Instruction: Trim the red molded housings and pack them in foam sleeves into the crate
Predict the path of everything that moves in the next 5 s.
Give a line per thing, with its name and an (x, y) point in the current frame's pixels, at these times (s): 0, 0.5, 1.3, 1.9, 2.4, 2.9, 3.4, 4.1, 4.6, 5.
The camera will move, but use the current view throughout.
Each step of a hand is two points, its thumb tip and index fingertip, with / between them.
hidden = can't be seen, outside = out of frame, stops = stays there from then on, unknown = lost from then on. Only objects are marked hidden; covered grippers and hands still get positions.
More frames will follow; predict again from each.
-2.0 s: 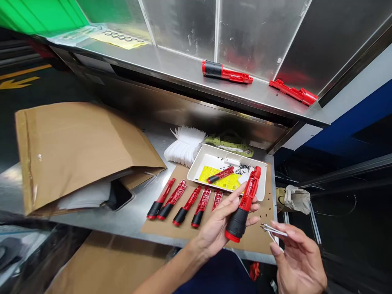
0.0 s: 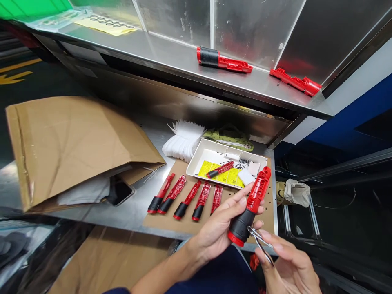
red housing with black grip: (251, 207) (252, 208) (254, 211) (256, 212) (257, 213) (257, 212) (257, 211) (259, 213) stops
metal nail clipper: (260, 243) (260, 245) (266, 253) (268, 255) (272, 255) (271, 252) (273, 251) (275, 253) stops
left hand: (250, 199)/(254, 185) (253, 202)/(256, 187) (257, 205)/(259, 189) (260, 206)/(260, 189) (261, 209)/(262, 189) (262, 209)/(259, 189) (260, 206)/(260, 189) (262, 208)/(262, 190) stops
right hand: (256, 250)/(269, 250) (258, 249)/(268, 251) (259, 253)/(271, 254) (263, 254)/(271, 261) (262, 254)/(275, 255) (262, 251)/(271, 255) (263, 255)/(276, 256) (267, 256)/(280, 257) (268, 257)/(278, 264) (265, 256)/(279, 255)

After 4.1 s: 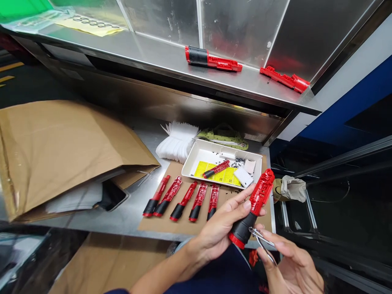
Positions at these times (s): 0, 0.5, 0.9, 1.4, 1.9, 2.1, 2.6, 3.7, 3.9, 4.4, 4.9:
red housing with black grip: (252, 209) (254, 211) (253, 211) (253, 210) (236, 199) (212, 196) (209, 199) (233, 197) (236, 200) (232, 201) (235, 206)
metal nail clipper: (262, 243) (262, 245) (262, 244) (297, 240) (250, 217) (248, 213) stops
left hand: (255, 204)/(256, 187) (256, 204)/(257, 187) (255, 203)/(258, 187) (251, 199)/(262, 189) (237, 199)/(244, 186) (216, 205)/(218, 185) (205, 195)/(218, 199) (225, 182)/(241, 185) (224, 183)/(245, 186) (227, 190)/(233, 212) (227, 188)/(245, 212)
right hand: (261, 250)/(273, 249) (261, 250)/(270, 256) (259, 250)/(272, 248) (294, 244)/(309, 241) (248, 219)/(247, 213) (251, 211)/(251, 203) (238, 173)/(241, 166) (255, 194)/(251, 179) (255, 199)/(252, 184) (255, 201)/(252, 186) (252, 204)/(244, 190)

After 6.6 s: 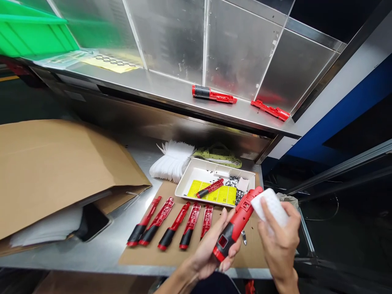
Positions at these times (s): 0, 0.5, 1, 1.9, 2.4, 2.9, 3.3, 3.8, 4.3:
red housing with black grip: (206, 222) (206, 222) (206, 222) (206, 222) (208, 221) (209, 243) (214, 238) (217, 233) (217, 228)
white sponge block: (270, 209) (275, 213) (262, 244) (298, 223) (266, 231) (242, 226) (243, 210) (245, 206) (244, 202)
right hand: (262, 223)/(261, 207) (274, 220)/(284, 198) (275, 242)/(252, 239) (304, 216)/(296, 215) (273, 231)/(265, 221) (244, 234)/(242, 210) (244, 222)/(245, 201) (242, 218)/(245, 197) (241, 214)/(244, 194)

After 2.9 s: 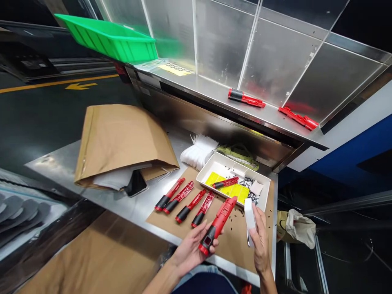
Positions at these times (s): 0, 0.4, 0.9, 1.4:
red housing with black grip: (218, 225) (222, 219) (226, 214) (226, 209)
white sponge block: (250, 219) (255, 202) (257, 197) (257, 194)
left hand: (212, 222)/(219, 224) (216, 217)/(227, 217) (221, 208)/(227, 244) (222, 203)/(234, 224)
right hand: (251, 227)/(253, 206) (254, 213)/(257, 194) (252, 208)/(258, 189) (252, 205)/(258, 185)

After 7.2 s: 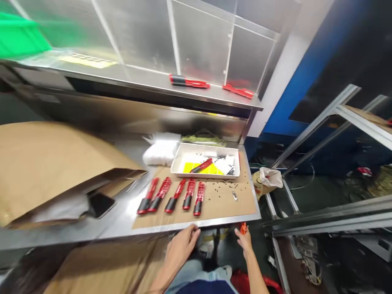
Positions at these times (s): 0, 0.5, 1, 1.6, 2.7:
red housing with black grip: (199, 198) (201, 194) (216, 262) (219, 269) (201, 267)
orange-handled trimming tool: (243, 229) (248, 230) (297, 246) (260, 264) (239, 262)
left hand: (198, 230)/(200, 232) (205, 204)/(198, 192) (209, 253)/(219, 257) (217, 265)/(217, 258) (194, 273)/(204, 259)
right hand: (235, 225)/(236, 224) (242, 225)/(243, 229) (292, 262)/(290, 237) (272, 271)/(265, 259) (254, 272)/(244, 259)

